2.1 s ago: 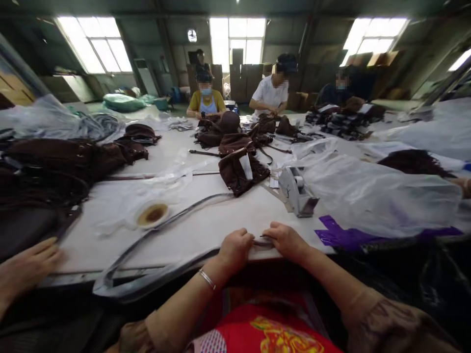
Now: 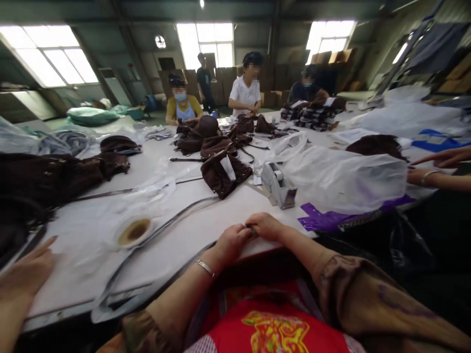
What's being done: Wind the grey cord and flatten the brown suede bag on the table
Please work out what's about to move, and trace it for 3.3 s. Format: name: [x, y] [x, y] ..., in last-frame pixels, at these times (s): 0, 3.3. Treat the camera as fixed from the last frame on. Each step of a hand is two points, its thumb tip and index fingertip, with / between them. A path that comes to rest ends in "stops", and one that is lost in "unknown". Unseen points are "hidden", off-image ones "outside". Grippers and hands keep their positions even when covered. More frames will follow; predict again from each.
grey cord: [147, 270] [198, 203]
left hand: [248, 237]/[249, 236] [237, 229]/[245, 227]
right hand: [250, 228]/[245, 233] [244, 221]/[248, 219]

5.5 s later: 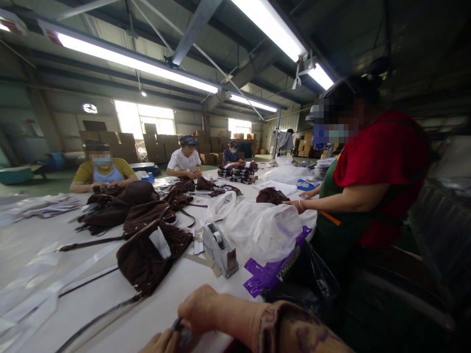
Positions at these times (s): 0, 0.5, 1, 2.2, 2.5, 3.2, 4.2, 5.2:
grey cord: [179, 330] [179, 335] [181, 341] outside [172, 350] outside [158, 344] [119, 336]
flat tan strip: hidden hidden hidden [190, 270] [190, 270] [190, 270] [181, 267] [136, 335]
right hand: [181, 328]/[186, 320] [184, 330]/[187, 326] [182, 332]/[187, 327] [171, 338]/[177, 333] [177, 336]/[180, 336] [166, 341]/[172, 334] [186, 280]/[189, 281] [156, 331]/[167, 342]

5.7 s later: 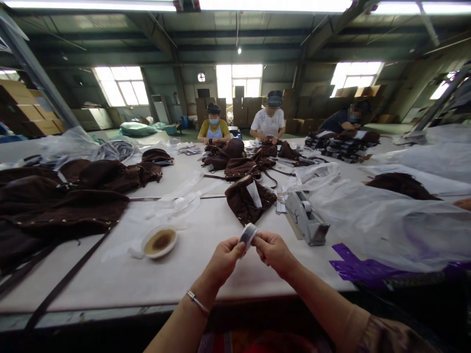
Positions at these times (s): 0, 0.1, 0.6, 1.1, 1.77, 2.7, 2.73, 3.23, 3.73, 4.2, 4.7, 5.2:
grey cord: [248, 235] [249, 237] [252, 242] [250, 244] [253, 261] [253, 250] [253, 251] [255, 255] [258, 256] [256, 253] stops
flat tan strip: [254, 241] [255, 243] [249, 241] [257, 257] [260, 253] [261, 264] [261, 264] [262, 270] [265, 270] [284, 252] [275, 214] [275, 214]
left hand: [246, 243]/[248, 250] [248, 245]/[248, 254] [251, 250]/[246, 260] [248, 250]/[247, 258] [264, 268]/[260, 271] unknown
right hand: [252, 238]/[256, 248] [255, 238]/[256, 248] [254, 244]/[257, 255] [267, 277]/[254, 264] [259, 257]/[258, 257] [261, 280]/[256, 273] [262, 279]/[256, 272] [263, 272]/[268, 283] [269, 276]/[271, 287] [298, 255]/[294, 253] [263, 254]/[259, 252] [267, 242]/[268, 248]

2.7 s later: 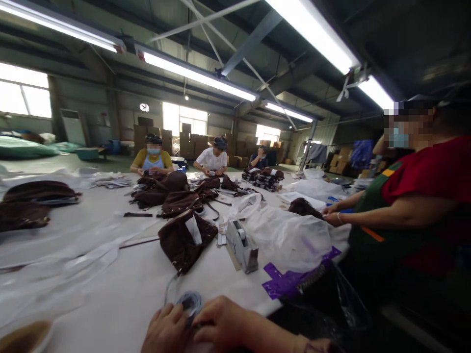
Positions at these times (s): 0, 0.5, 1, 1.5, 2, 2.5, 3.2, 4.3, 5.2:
grey cord: [189, 304] [191, 309] [195, 309] [194, 305] [190, 308] [190, 306] [193, 298] [200, 299] [190, 290]
flat tan strip: [202, 318] [202, 326] [206, 326] [224, 292] [217, 249] stops
flat tan strip: hidden hidden hidden hidden hidden hidden [218, 291] [218, 288] [208, 294]
left hand: [190, 317]/[191, 322] [197, 327]/[189, 332] [197, 330]/[196, 318] [196, 326]/[194, 315] [197, 325]/[192, 321] [194, 326]/[193, 321] [187, 316]/[194, 312] [199, 318]/[200, 305] [188, 295]/[194, 303]
right hand: [197, 342]/[191, 335] [197, 330]/[204, 345] [204, 333]/[207, 348] [230, 290]/[226, 290] [201, 304]/[196, 303] [203, 286]/[204, 294] [214, 268]/[213, 270] [205, 295]/[209, 305] [212, 292]/[214, 310]

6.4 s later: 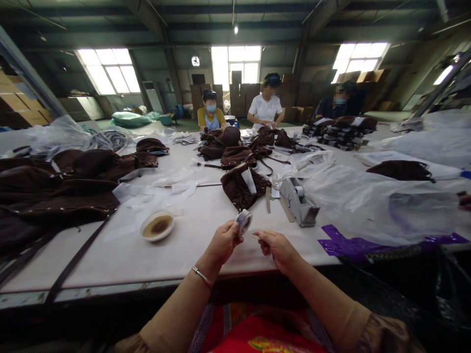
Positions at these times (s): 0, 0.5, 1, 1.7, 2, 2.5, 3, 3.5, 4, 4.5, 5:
grey cord: [243, 221] [245, 221] [249, 227] [253, 223] [251, 226] [254, 236] [250, 241] [255, 243] [253, 240] stops
flat tan strip: [254, 233] [252, 230] [254, 237] [250, 227] [246, 227] [247, 229] [251, 236] [251, 238] hidden hidden hidden
left hand: [241, 223]/[246, 225] [243, 223]/[248, 228] [248, 232]/[245, 245] [252, 230]/[249, 238] [250, 232]/[245, 244] [251, 238]/[248, 244] [258, 253]/[261, 249] [260, 251]/[258, 257] [258, 253]/[261, 254] [256, 252]/[258, 250] [254, 249]/[256, 250]
right hand: [257, 231]/[254, 237] [255, 230]/[259, 237] [253, 241]/[248, 234] [260, 233]/[265, 241] [256, 238]/[251, 238] [259, 249]/[250, 252] [254, 240]/[255, 241] [257, 238]/[257, 244] [257, 243]/[257, 247] [258, 244]/[258, 248] [261, 254]/[253, 247]

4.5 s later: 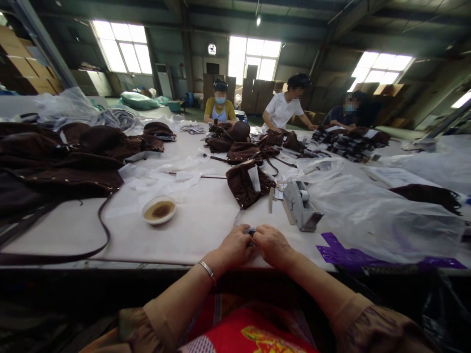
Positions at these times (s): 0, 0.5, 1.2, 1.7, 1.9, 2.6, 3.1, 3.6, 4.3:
grey cord: [252, 233] [255, 234] [249, 225] [249, 226] [251, 225] [249, 225] [247, 223] stops
piece of clear tape: hidden hidden hidden hidden [317, 213] [258, 237] [250, 231] [248, 231] [247, 221]
left hand: [255, 248]/[257, 247] [253, 245]/[254, 247] [252, 234]/[251, 235] [251, 235]/[250, 234] [251, 235]/[251, 233] [251, 235]/[250, 234] [248, 234]/[250, 231] [246, 234]/[249, 230] [245, 225]/[245, 239]
right hand: [257, 241]/[257, 244] [260, 250]/[253, 243] [331, 211]/[327, 208] unknown

